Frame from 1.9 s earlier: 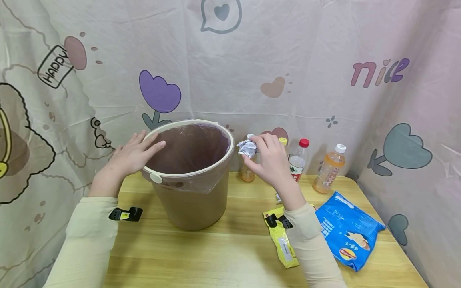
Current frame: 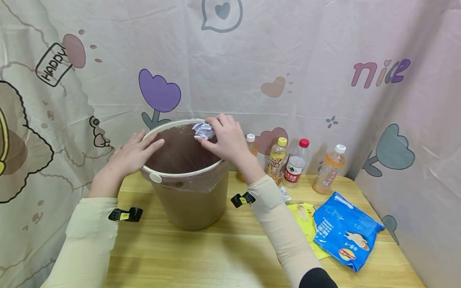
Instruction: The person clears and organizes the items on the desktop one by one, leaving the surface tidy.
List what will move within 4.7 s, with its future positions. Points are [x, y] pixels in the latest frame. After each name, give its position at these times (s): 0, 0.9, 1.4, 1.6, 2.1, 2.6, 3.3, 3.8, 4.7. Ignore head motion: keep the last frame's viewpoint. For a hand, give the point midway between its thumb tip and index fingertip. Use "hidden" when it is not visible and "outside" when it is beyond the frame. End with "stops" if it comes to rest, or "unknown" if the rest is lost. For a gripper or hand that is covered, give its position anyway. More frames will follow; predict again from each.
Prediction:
crumpled white paper ball: [203, 130] [193, 135] [193, 137] [195, 139] hidden hidden hidden hidden hidden
right hand: [197, 130] [186, 135] [186, 137] [187, 138] [187, 137] [191, 127] [215, 132] [234, 147] [260, 164]

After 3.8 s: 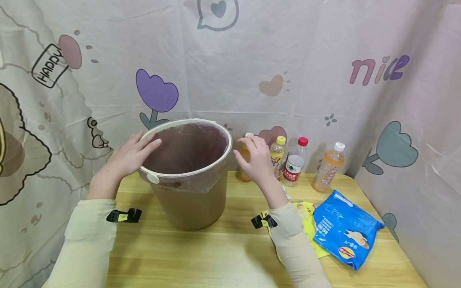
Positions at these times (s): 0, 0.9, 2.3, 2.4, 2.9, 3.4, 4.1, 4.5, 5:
crumpled white paper ball: [286, 194] [286, 194] [286, 194] [286, 194] [281, 192] [280, 191] [280, 191] [280, 191] [279, 185]
right hand: [232, 146] [259, 163] [276, 179] [276, 180] [277, 185] [275, 188] [276, 196] [276, 198] [276, 188]

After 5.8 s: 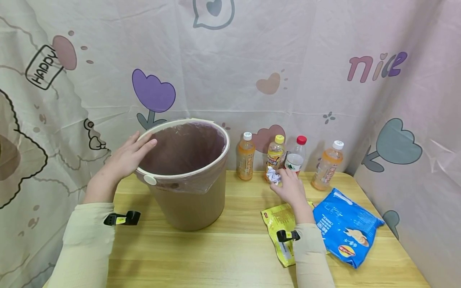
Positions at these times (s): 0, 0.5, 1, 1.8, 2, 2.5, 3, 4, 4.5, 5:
crumpled white paper ball: [273, 175] [269, 172] [263, 171] [254, 168] [254, 167] [254, 161] [250, 153] [229, 140] [213, 135] [200, 130]
right hand: [270, 179] [266, 176] [261, 175] [252, 173] [251, 171] [252, 164] [247, 156] [227, 143] [209, 137] [196, 133]

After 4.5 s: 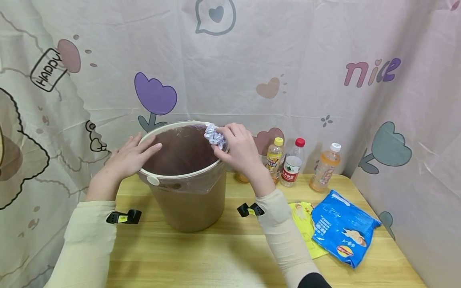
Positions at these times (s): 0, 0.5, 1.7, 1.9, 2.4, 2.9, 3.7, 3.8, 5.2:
crumpled white paper ball: [215, 136] [202, 132] [191, 136] [192, 137] [191, 145] hidden hidden hidden hidden
right hand: [210, 138] [198, 135] [188, 139] [187, 141] [185, 141] [185, 139] [196, 128] [198, 129] [250, 166]

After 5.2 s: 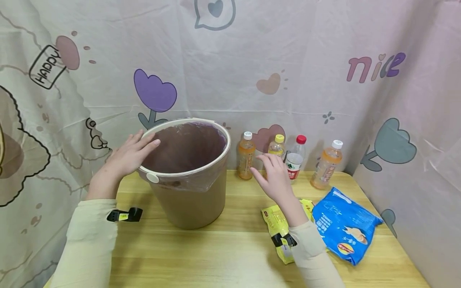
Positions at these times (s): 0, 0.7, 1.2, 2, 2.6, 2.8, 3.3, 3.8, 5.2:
yellow snack bag: [283, 229] [283, 229] [283, 229] [283, 229] [294, 225] [294, 225] [295, 226] [297, 224] [294, 221]
right hand: [250, 164] [257, 186] [259, 204] [265, 227] [265, 225] [266, 225] [267, 224] [268, 224] [267, 216]

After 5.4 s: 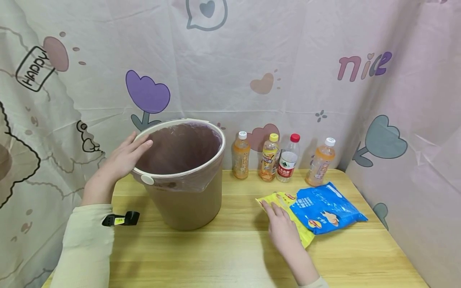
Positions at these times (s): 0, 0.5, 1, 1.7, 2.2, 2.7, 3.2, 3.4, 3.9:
yellow snack bag: [289, 214] [282, 208] [274, 198] [268, 188] [266, 178] [266, 164] [258, 159] [249, 158] [230, 159]
right hand: [263, 213] [262, 208] [260, 204] [262, 202] [263, 194] [264, 183] [251, 183] [242, 186] [222, 189]

